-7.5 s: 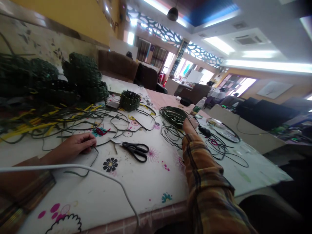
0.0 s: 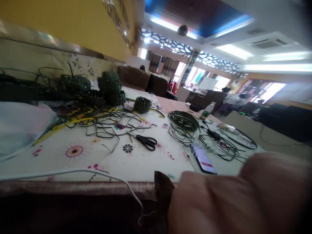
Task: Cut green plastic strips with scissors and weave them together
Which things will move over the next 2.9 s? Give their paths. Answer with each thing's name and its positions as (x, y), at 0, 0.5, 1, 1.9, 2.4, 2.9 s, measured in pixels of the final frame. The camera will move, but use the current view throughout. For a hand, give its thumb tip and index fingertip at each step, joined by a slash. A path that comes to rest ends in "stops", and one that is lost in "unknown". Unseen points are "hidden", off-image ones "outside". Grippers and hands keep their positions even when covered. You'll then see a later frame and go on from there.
green plastic strip: hidden hidden hidden (169, 103) (150, 114) (133, 124)
yellow plastic strip: hidden hidden hidden hidden (87, 118) (99, 115)

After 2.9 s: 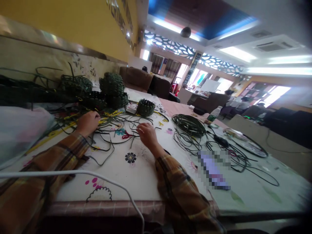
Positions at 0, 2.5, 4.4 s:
green plastic strip: (136, 129) (157, 112) (119, 135)
yellow plastic strip: (100, 118) hidden (80, 124)
right hand: (136, 130)/(134, 130) (161, 120)/(159, 123) (136, 128)/(137, 128)

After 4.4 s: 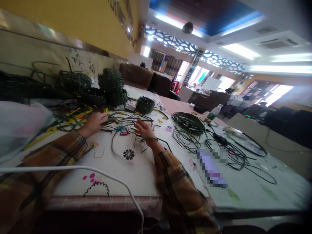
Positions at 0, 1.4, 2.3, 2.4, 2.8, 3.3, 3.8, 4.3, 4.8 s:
green plastic strip: (117, 132) (127, 154) (135, 140) (143, 143) (148, 144) (156, 119) (142, 117) (137, 119) (142, 105)
left hand: (108, 119)/(110, 118) (93, 97)/(96, 98) (119, 129)/(118, 128) (123, 130)/(122, 128) (123, 133)/(121, 133) (123, 133)/(120, 134) (123, 123)/(124, 126) (123, 123)/(121, 129) unknown
right hand: (135, 125)/(135, 125) (162, 126)/(148, 125) (145, 128)/(145, 132) (148, 126)/(148, 128) (151, 134)/(149, 131) (168, 119)/(165, 121) (154, 119)/(154, 123) (156, 119)/(155, 124) (165, 116)/(161, 119)

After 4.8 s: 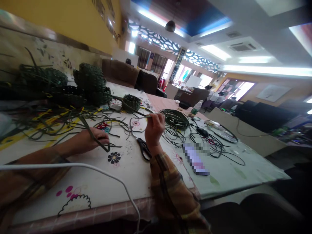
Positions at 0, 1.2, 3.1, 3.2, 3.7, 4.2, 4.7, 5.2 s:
green plastic strip: (124, 104) (113, 120) (144, 111) (143, 111) (140, 115) (135, 124) (108, 136) (127, 144)
bent green plastic strip: hidden (79, 170) hidden hidden hidden (105, 149) stops
right hand: (149, 115)/(146, 117) (123, 127)/(125, 134) (143, 117)/(141, 126) (143, 118)/(141, 126) (142, 119)/(142, 127) (135, 121)/(136, 130) (110, 137)/(111, 146) (126, 123)/(121, 135)

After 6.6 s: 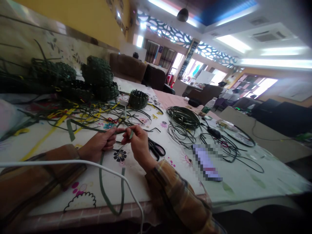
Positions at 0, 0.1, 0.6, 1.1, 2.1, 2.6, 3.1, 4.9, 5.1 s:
green plastic strip: (101, 162) (105, 163) (103, 164) (102, 160) (95, 137) (95, 145) (84, 131) (113, 151) (110, 153)
left hand: (118, 127)/(122, 132) (121, 130)/(120, 136) (119, 128)/(120, 132) (109, 124)/(111, 126) (101, 119)/(107, 120) (90, 107)/(94, 111) (72, 95)/(77, 100) (122, 136)/(120, 139) (125, 136)/(121, 144)

